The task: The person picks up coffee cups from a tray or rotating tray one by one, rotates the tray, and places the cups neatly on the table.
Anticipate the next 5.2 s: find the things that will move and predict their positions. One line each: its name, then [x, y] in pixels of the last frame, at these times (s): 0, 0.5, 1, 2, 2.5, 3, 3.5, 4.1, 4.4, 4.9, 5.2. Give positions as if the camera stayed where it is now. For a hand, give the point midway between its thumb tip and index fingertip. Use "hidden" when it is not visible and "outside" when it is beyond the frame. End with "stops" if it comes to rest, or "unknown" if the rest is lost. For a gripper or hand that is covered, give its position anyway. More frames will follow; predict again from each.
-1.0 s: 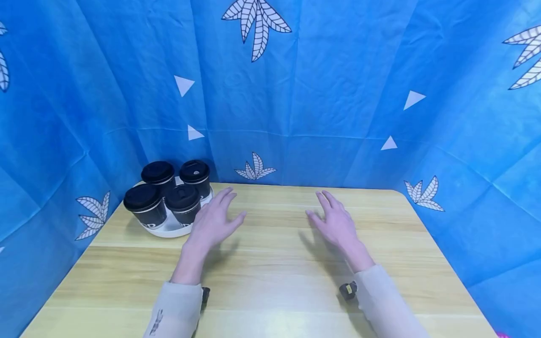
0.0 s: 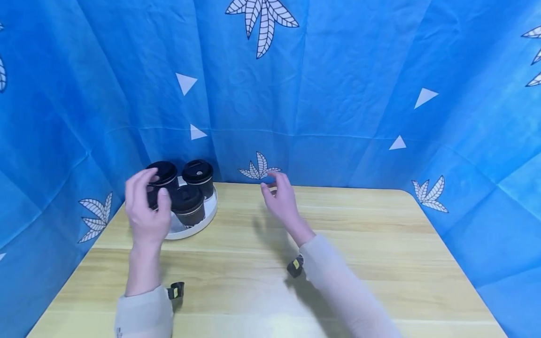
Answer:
round white tray: [178, 214] [178, 214] [178, 214] [177, 213] [182, 214] [194, 214] [214, 213] [246, 211] [260, 211] [275, 212] [277, 213]
black lidded coffee cup: [188, 206] [188, 206] [188, 206] [188, 206] [191, 208] [203, 210] [224, 210] [256, 209] [272, 210] [290, 212] [294, 212]
black lidded coffee cup: [199, 177] [199, 177] [199, 177] [200, 177] [204, 179] [216, 181] [236, 181] [267, 181] [281, 182] [297, 182] [299, 181]
black lidded coffee cup: [152, 200] [152, 200] [152, 200] [151, 206] [154, 208] [167, 207] [188, 206] [222, 204] [238, 203] [256, 205] [259, 206]
black lidded coffee cup: [164, 177] [164, 177] [164, 177] [163, 176] [168, 178] [181, 179] [202, 178] [234, 176] [248, 176] [263, 176] [264, 176]
left hand: [154, 179] [89, 184] [114, 208] [135, 221] [139, 221] [153, 222] [173, 219] [205, 215] [220, 213] [235, 208] [240, 209]
right hand: [260, 178] [237, 182] [219, 194] [212, 201] [216, 205] [227, 208] [245, 209] [275, 209] [290, 210] [306, 211] [309, 206]

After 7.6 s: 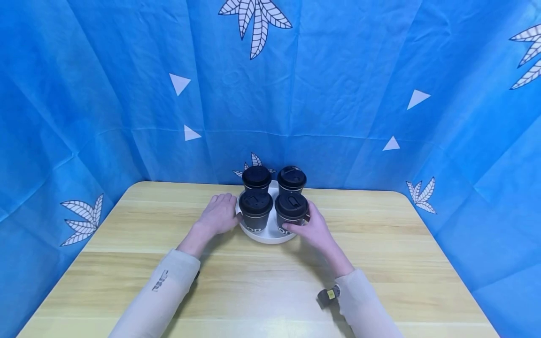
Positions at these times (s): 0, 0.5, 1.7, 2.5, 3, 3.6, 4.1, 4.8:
black lidded coffee cup: [291, 212] [291, 212] [293, 206] [300, 203] [305, 200] [314, 197] [319, 197] [328, 195]
right hand: [288, 213] [288, 212] [289, 206] [296, 202] [301, 200] [311, 198] [315, 197] [324, 194]

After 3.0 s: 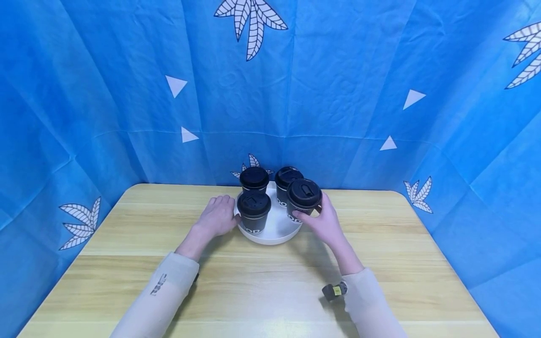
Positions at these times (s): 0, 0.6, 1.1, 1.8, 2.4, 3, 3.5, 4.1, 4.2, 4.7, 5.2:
black lidded coffee cup: [303, 201] [311, 198] [317, 197] [326, 195] [335, 194] [347, 193] [356, 193] [366, 193] [368, 195] [376, 198] [381, 202]
right hand: [299, 200] [308, 199] [313, 198] [322, 195] [331, 193] [344, 192] [353, 193] [363, 194] [365, 194] [375, 196] [381, 200]

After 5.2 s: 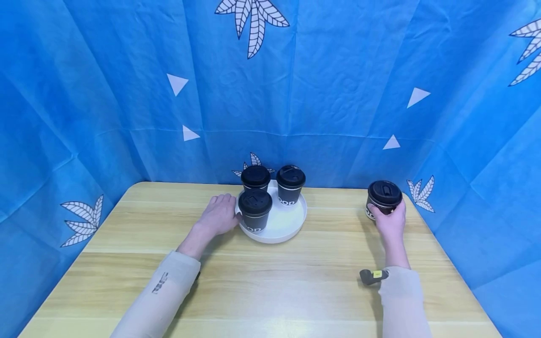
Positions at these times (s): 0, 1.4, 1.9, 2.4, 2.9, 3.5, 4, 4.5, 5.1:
right hand: [383, 200] [391, 202] [398, 197] [399, 187] [382, 180] [361, 180] [349, 184] [337, 189] [324, 194]

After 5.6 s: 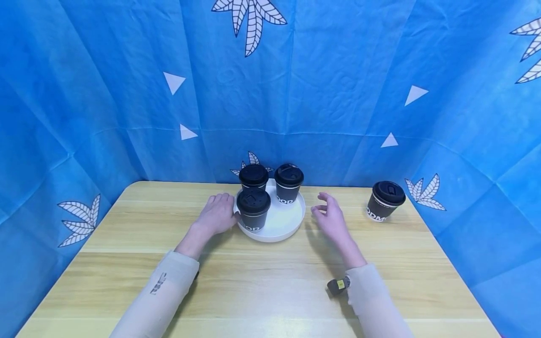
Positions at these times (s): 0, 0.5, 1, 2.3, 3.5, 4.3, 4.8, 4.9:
black lidded coffee cup: [288, 183] [288, 183] [289, 185] [294, 191] [295, 198] stops
black lidded coffee cup: [254, 207] [254, 207] [252, 207] [247, 202] [246, 196] stops
black lidded coffee cup: [254, 177] [254, 177] [255, 177] [262, 177] [270, 179] stops
right hand: [314, 200] [303, 208] [299, 212] [300, 214] [294, 219] [302, 207] [301, 202] [300, 201]

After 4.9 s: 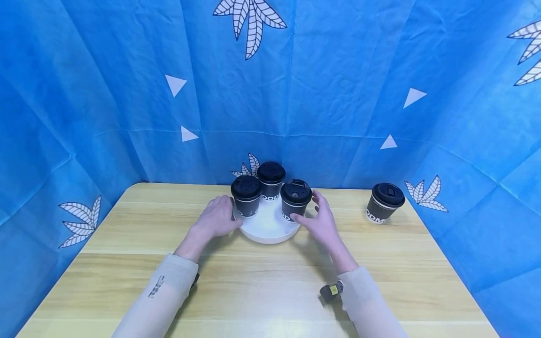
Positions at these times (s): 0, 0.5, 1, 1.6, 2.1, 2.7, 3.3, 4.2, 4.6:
black lidded coffee cup: [295, 200] [296, 200] [296, 200] [295, 200] [295, 200] [296, 198] [297, 195] [307, 191] [312, 190]
right hand: [300, 202] [298, 200] [296, 198] [294, 199] [294, 199] [294, 198] [295, 195] [305, 190] [311, 189]

